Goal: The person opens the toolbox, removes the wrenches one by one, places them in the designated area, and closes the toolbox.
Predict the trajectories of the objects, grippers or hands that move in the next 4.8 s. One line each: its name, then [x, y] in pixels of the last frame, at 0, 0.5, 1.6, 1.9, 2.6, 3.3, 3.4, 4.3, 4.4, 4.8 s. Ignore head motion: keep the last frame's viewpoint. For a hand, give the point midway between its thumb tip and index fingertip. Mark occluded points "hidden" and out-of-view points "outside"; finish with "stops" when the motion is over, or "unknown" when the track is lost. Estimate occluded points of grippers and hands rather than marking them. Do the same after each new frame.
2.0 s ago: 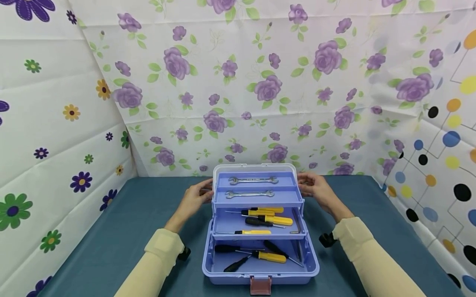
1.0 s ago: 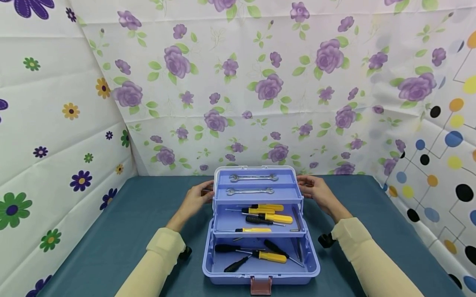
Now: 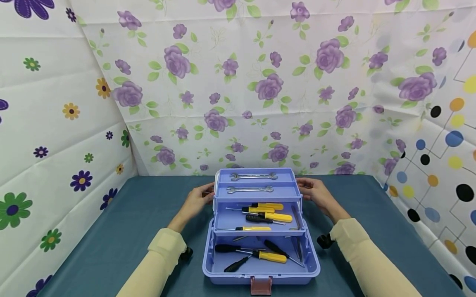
left hand: [213, 187] [213, 188] [214, 190] [214, 191] [214, 192] [214, 193] [214, 193] [209, 204] [209, 206] [210, 211]

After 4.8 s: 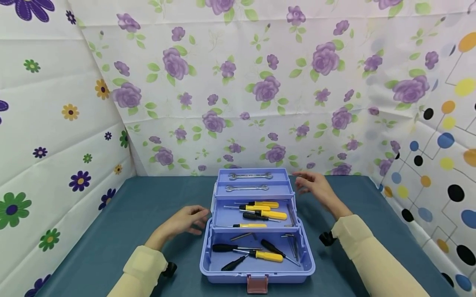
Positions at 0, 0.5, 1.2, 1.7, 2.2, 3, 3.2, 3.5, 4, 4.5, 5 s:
right hand: [291, 174] [288, 170] [280, 167] [273, 165] [272, 166] [261, 166] [260, 166] [259, 166] [256, 169] [255, 169] [254, 172]

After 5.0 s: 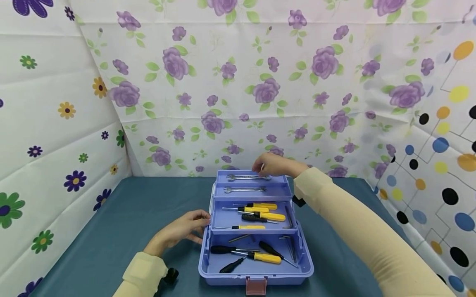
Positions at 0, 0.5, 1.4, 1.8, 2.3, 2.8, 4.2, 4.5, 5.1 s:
larger silver open-ended wrench: [249, 178] [249, 178] [248, 178] [249, 178] [250, 178] [250, 177] [251, 172] [252, 172] [259, 170]

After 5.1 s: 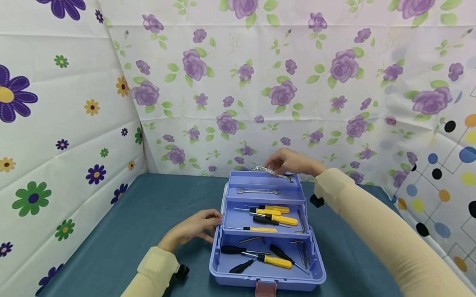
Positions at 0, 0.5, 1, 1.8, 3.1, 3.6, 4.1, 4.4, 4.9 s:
larger silver open-ended wrench: [273, 172] [285, 174] [302, 175] [323, 180] [349, 191] [354, 199] [356, 209] [354, 213] [352, 217]
right hand: [265, 170] [277, 172] [294, 174] [314, 177] [339, 188] [345, 197] [347, 205] [345, 210] [344, 215]

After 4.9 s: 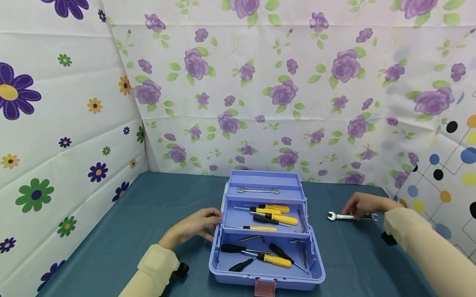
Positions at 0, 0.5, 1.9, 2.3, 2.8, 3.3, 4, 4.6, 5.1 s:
right hand: [344, 215] [344, 215] [344, 217] [342, 216] [332, 201] [331, 197] [320, 184] [309, 174] [301, 171]

